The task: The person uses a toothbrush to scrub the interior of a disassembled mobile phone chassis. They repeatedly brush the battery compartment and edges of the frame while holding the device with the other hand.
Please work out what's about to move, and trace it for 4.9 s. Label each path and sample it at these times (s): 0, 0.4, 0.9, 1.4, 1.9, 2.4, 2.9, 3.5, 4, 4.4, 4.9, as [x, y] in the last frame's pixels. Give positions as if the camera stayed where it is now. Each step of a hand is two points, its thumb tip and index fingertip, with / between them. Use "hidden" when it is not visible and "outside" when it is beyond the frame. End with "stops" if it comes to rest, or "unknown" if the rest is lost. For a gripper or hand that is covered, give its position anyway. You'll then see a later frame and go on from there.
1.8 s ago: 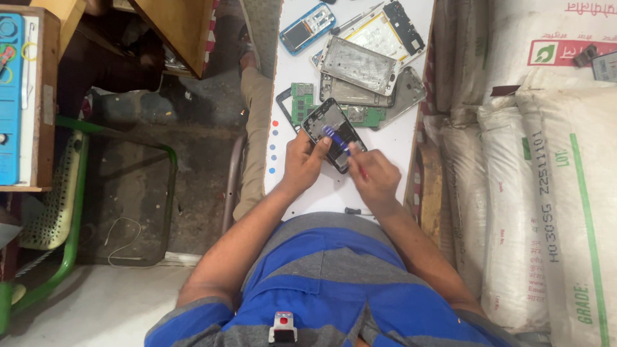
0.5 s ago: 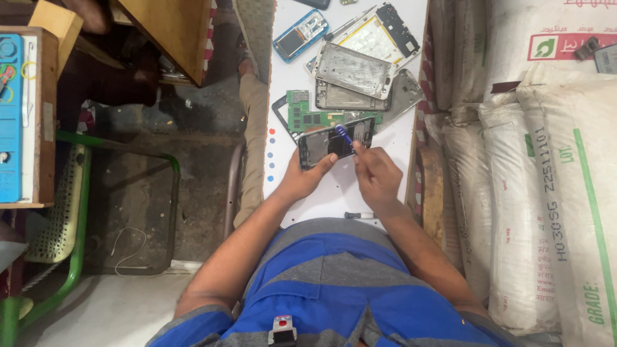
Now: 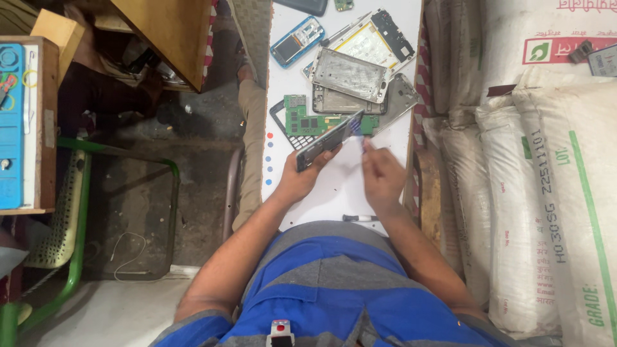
black and silver phone chassis: [329, 142] [331, 141] [329, 145] [327, 141] [315, 135] [309, 141] [310, 135] [287, 122] [289, 121] stops
blue and pink toothbrush: [365, 144] [351, 156] [369, 142] [364, 143] [367, 149] [355, 155] [352, 151] [345, 155] [348, 155] [346, 157] [341, 157]
left hand: [328, 156]/[332, 140] [330, 155]/[333, 134] [329, 157]/[334, 136] [328, 153]/[333, 141] [310, 144]/[316, 127] [303, 146]/[302, 129] [317, 143]/[316, 119] [301, 133]/[308, 117] [300, 131]/[310, 119] [302, 131]/[312, 121] [305, 132]/[316, 122]
right hand: [365, 154]/[364, 146] [355, 167]/[354, 151] [370, 156]/[373, 139] [362, 156]/[364, 143] [366, 157]/[370, 140] [354, 163]/[356, 144] [354, 159]/[353, 142] [348, 161]/[344, 145] [352, 161]/[348, 146] [351, 162]/[347, 149] [345, 160]/[346, 161]

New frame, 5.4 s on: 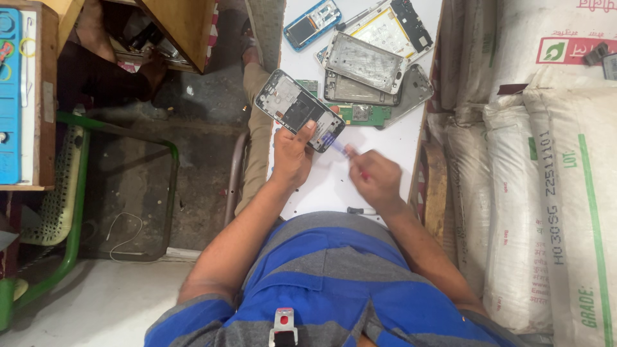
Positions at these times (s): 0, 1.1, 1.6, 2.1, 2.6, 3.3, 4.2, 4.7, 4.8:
blue and pink toothbrush: [347, 155] [359, 145] [362, 143] [356, 149] [355, 147] [353, 155] [348, 157] [349, 156] [358, 149]
left hand: [312, 123]/[324, 112] [311, 126]/[319, 121] [316, 127]/[324, 124] stops
right hand: [351, 160]/[351, 157] [359, 152]/[360, 142] [364, 151]/[365, 137] [356, 156]/[357, 141] [357, 155]/[358, 140] [354, 161]/[352, 145] [350, 165]/[348, 150] [350, 163]/[349, 148] [359, 156]/[359, 141]

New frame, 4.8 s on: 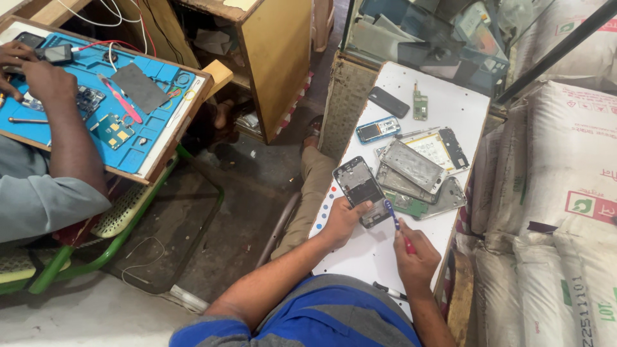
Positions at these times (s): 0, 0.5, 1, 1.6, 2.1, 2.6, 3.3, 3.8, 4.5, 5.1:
blue and pink toothbrush: [398, 227] [400, 226] [396, 226] [388, 231] [386, 231] [390, 231] [394, 229] [386, 230] [394, 227] [385, 229]
right hand: [398, 233]/[401, 220] [399, 232]/[403, 219] [396, 232]/[399, 222] [388, 235]/[390, 224] [386, 237]/[388, 226] [388, 235]/[389, 223] [393, 233]/[394, 222] [386, 235]/[388, 228] [394, 232]/[396, 221] [386, 236]/[388, 225]

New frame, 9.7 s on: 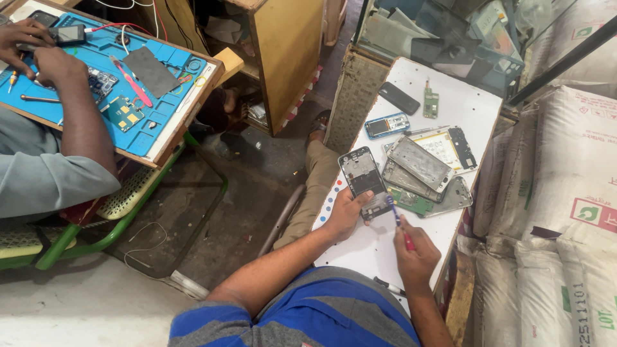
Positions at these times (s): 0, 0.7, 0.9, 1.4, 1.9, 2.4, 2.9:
blue and pink toothbrush: [399, 223] [387, 227] [393, 225] [399, 224] [400, 222] [398, 221] [393, 223]
right hand: [397, 228]/[401, 218] [387, 234]/[389, 222] [393, 230]/[395, 221] [398, 228]/[402, 216] [399, 227]/[403, 215] [397, 227]/[401, 216] [392, 228]/[392, 217]

